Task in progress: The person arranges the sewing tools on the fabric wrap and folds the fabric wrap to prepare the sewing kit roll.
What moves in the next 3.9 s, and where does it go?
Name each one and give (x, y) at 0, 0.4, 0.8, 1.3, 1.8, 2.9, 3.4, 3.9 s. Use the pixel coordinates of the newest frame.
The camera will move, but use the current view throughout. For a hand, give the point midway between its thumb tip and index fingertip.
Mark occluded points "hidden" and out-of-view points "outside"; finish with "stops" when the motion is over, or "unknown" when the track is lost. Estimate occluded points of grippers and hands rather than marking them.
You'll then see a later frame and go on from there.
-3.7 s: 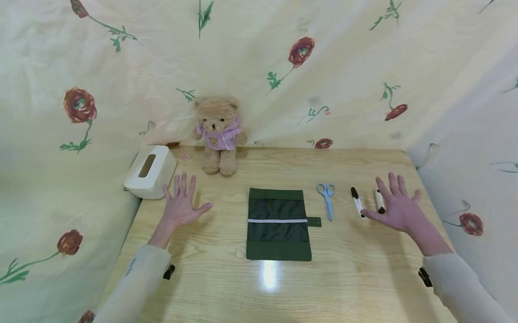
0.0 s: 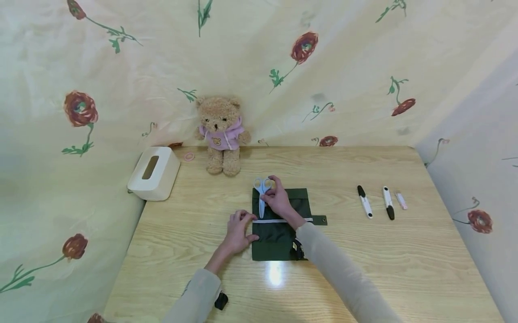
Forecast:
light blue scissors: (262, 196) (260, 199) (261, 205) (261, 209) (261, 213) (262, 219) stops
left hand: (266, 228) (266, 227) (266, 228) (267, 228) (267, 228) (267, 227) (267, 241) (268, 246)
right hand: (273, 187) (270, 191) (271, 197) (271, 201) (271, 207) stops

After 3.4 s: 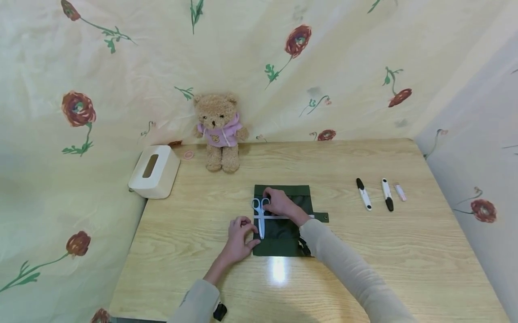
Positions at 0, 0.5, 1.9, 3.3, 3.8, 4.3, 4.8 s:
white thread snips with black cap: (364, 194) (364, 194) (364, 194) (359, 197) (350, 196) (319, 195) (292, 199)
left hand: (267, 236) (267, 240) (271, 218) (274, 219) (277, 221) stops
right hand: (271, 203) (272, 202) (369, 181) (367, 189) (358, 186) (327, 184) (301, 188)

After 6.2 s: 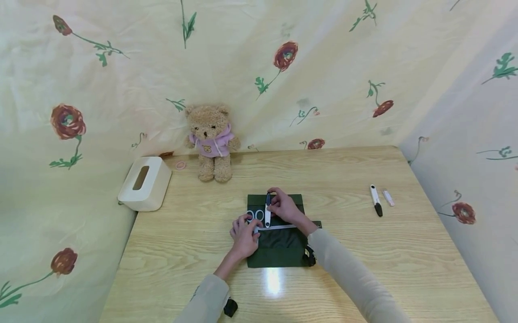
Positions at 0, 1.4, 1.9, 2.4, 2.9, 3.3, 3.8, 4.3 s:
white thread snips with black cap: (268, 211) (268, 226) stops
right hand: (276, 200) (275, 215) (275, 217) (276, 216) (334, 189) (382, 185) (386, 190) (385, 193)

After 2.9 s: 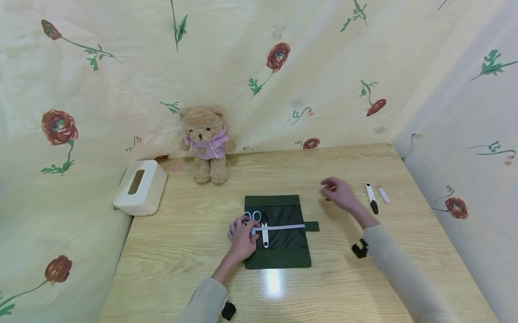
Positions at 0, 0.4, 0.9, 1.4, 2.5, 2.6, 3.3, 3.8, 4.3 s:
white thread snips with black cap: (372, 197) (372, 197) (372, 198) (371, 198) (348, 199) (341, 200) (290, 205) (275, 206) (273, 213)
left hand: (267, 232) (267, 232) (267, 232) (267, 233) (277, 228) stops
right hand: (330, 188) (377, 183) (381, 188) (380, 191) (355, 190) (349, 190) (298, 195) (283, 197) (281, 203)

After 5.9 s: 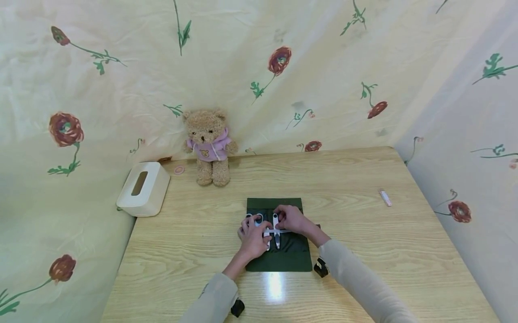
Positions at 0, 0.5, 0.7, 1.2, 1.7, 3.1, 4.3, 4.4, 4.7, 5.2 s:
small pale pink tube: (385, 197) (385, 197) (385, 197) (385, 197) (385, 197) (380, 199) (338, 200) (332, 202) (312, 207) (289, 215)
left hand: (280, 233) (280, 234) (280, 234) (286, 230) (290, 233) stops
right hand: (283, 220) (284, 221) (284, 220) (338, 192) (397, 188) (388, 194) (345, 193) (339, 195) (319, 201) (297, 209)

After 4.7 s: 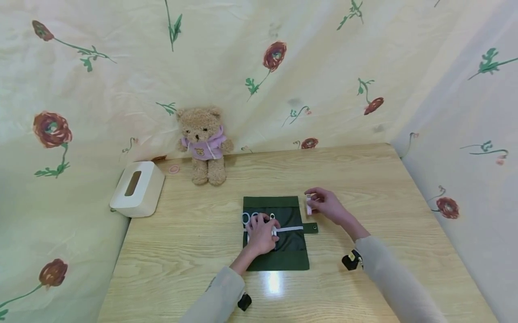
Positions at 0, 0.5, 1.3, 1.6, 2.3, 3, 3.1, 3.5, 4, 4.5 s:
small pale pink tube: (308, 205) (286, 214) (282, 220) (282, 221) (284, 227) stops
left hand: (287, 234) (288, 234) (287, 233) (287, 233) (288, 234) (288, 234) (288, 234) (288, 234) (285, 225) (286, 209)
right hand: (315, 199) (293, 207) (288, 214) (288, 215) (289, 220) (289, 223) (289, 223) (291, 223) (302, 228) (289, 269)

